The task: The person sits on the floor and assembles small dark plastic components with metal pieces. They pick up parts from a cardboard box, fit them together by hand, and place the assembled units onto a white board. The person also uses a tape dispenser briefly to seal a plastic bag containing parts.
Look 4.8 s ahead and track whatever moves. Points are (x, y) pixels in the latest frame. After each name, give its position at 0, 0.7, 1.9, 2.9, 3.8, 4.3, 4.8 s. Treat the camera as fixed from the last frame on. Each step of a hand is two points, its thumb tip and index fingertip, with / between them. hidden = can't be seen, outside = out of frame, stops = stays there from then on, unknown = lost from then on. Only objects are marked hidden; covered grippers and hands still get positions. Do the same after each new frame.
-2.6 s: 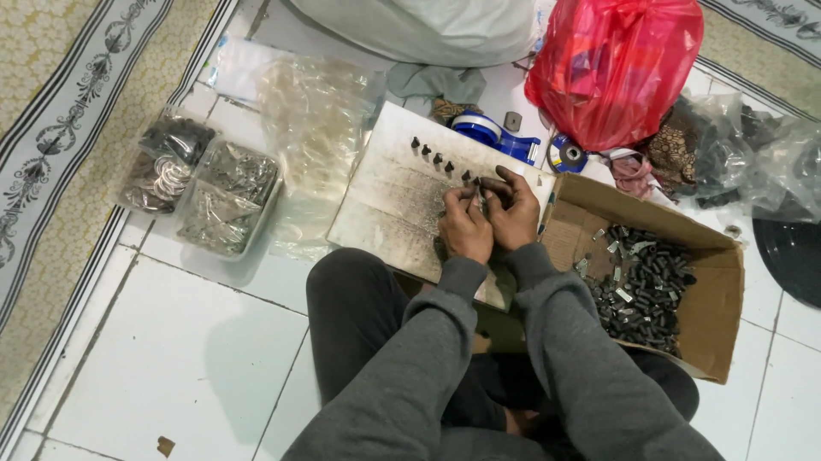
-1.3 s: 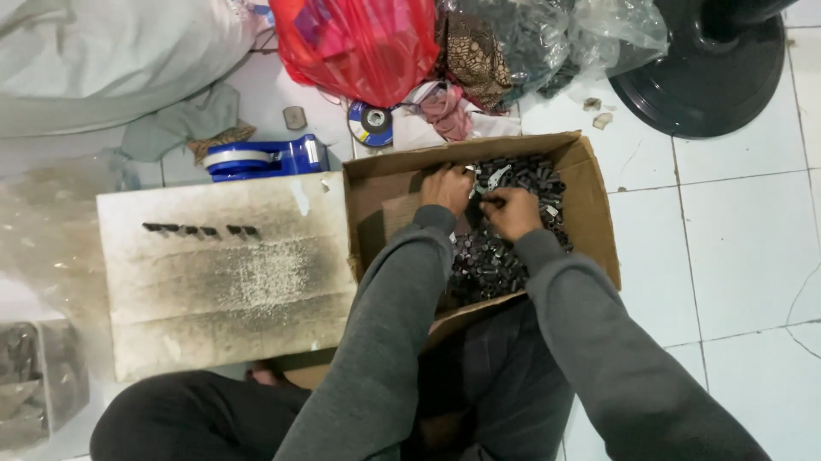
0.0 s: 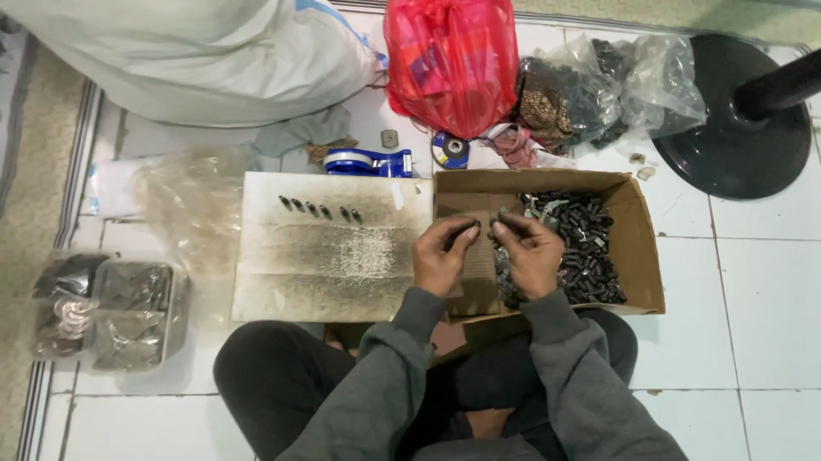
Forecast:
small black plastic component: (494, 223) (450, 239) (442, 246) (369, 219) stops
small black plastic component: hidden hidden hidden hidden hidden (567, 232) (531, 203)
small metal clip: (477, 224) (439, 244) (437, 249) hidden hidden hidden hidden
left hand: (473, 228)/(472, 219) (440, 248)/(433, 238) (432, 256)/(428, 244) (369, 245)/(370, 242) (442, 245)/(437, 240) (521, 226)/(522, 213) (522, 207)/(526, 200)
right hand: (495, 225)/(502, 215) (458, 240)/(459, 232) (444, 249)/(446, 238) (385, 223)/(383, 193) (456, 228)/(460, 207) (571, 236)/(572, 229) (532, 206)/(529, 197)

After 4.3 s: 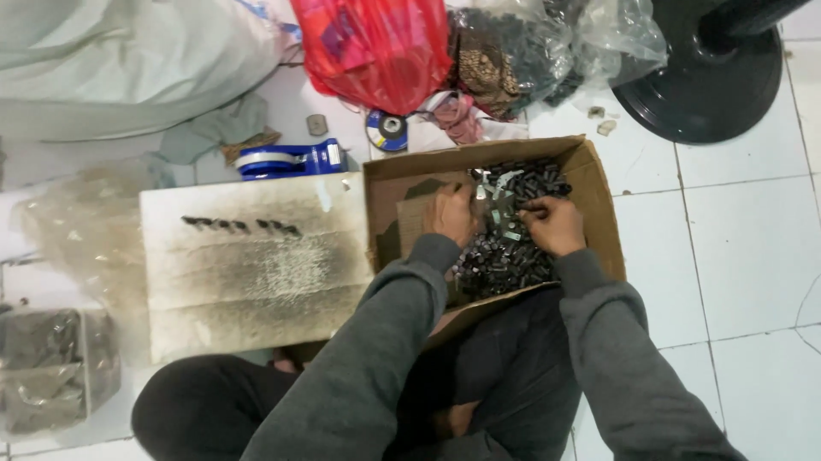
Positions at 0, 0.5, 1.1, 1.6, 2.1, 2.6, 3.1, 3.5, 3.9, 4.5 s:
small black plastic component: (525, 209) (487, 178) (474, 192) (407, 244) (346, 266) (315, 239) (306, 232) stops
small metal clip: hidden hidden (465, 191) (399, 250) (339, 272) hidden hidden hidden hidden hidden
left hand: (471, 213)/(470, 198) (475, 186)/(479, 178) (467, 203)/(463, 192) (393, 256)/(394, 247) (333, 280)/(329, 271) (309, 271)/(309, 256) (305, 265)/(310, 258) (311, 271)/(312, 264) (384, 264)/(383, 256) (487, 242)/(486, 239)
right hand: (527, 215)/(529, 206) (487, 183)/(484, 172) (470, 193)/(474, 189) (413, 245)/(411, 240) (348, 271)/(348, 262) (325, 243)/(318, 233) (324, 241)/(319, 214) (330, 243)/(325, 214) (419, 228)/(423, 209) (536, 223)/(539, 215)

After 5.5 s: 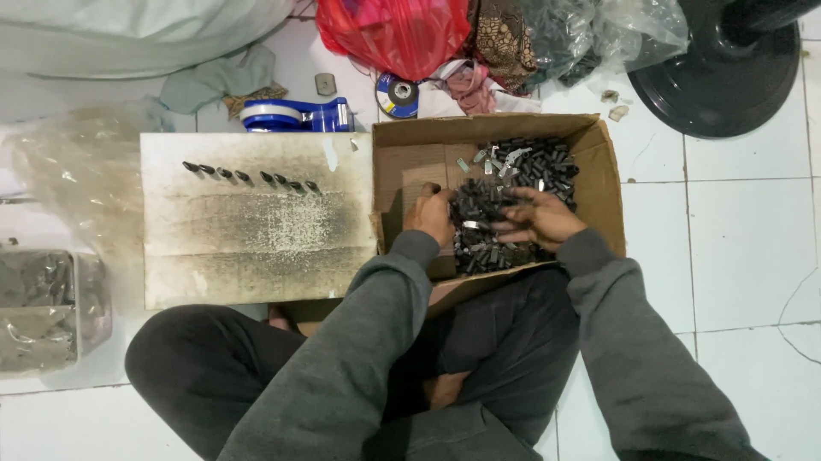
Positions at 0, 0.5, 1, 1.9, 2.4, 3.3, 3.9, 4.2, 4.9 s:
small black plastic component: hidden (495, 209) (460, 193) (472, 188) (448, 177) (357, 248) (359, 263) (360, 263) (369, 271)
small metal clip: hidden hidden (433, 191) (432, 198) (422, 195) (345, 258) (355, 265) (356, 265) (367, 274)
left hand: (448, 223)/(452, 199) (464, 208)/(459, 193) (436, 188)/(428, 185) (436, 202)/(430, 192) (418, 201)/(416, 188) (345, 264)/(335, 251) (353, 272)/(342, 261) (352, 271)/(344, 260) (357, 281)/(353, 269)
right hand: (509, 216)/(508, 192) (494, 214)/(495, 205) (464, 195)/(459, 187) (471, 199)/(472, 189) (444, 182)/(451, 170) (369, 247)/(373, 236) (366, 266)/(367, 263) (367, 269)/(366, 264) (378, 275)/(381, 273)

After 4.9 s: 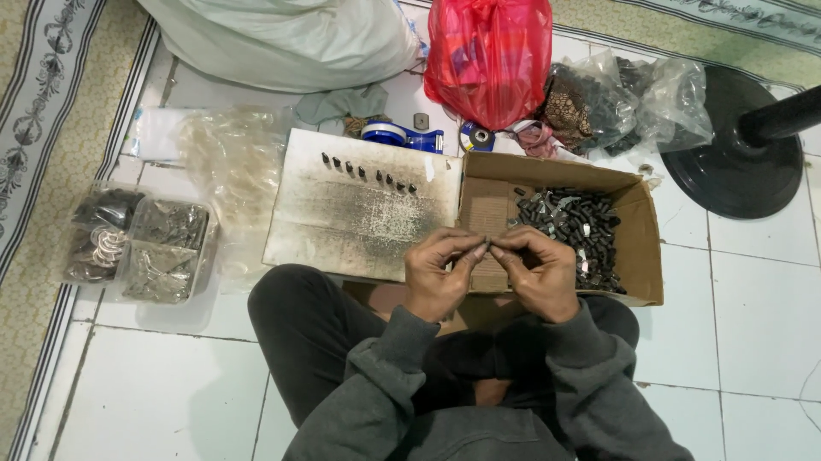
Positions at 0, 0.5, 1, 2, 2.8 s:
small black plastic component: (490, 241) (494, 243) (497, 251) (482, 253) (400, 223)
small metal clip: (488, 243) (497, 251) (492, 258) (479, 254) (398, 224)
left hand: (482, 245)/(482, 235) (491, 250)/(489, 239) (489, 256)/(485, 245) (477, 259)/(471, 250) (394, 237)/(390, 225)
right hand: (492, 247)/(496, 245) (501, 251)/(495, 238) (493, 264)/(492, 249) (484, 255)/(483, 249) (403, 232)/(408, 224)

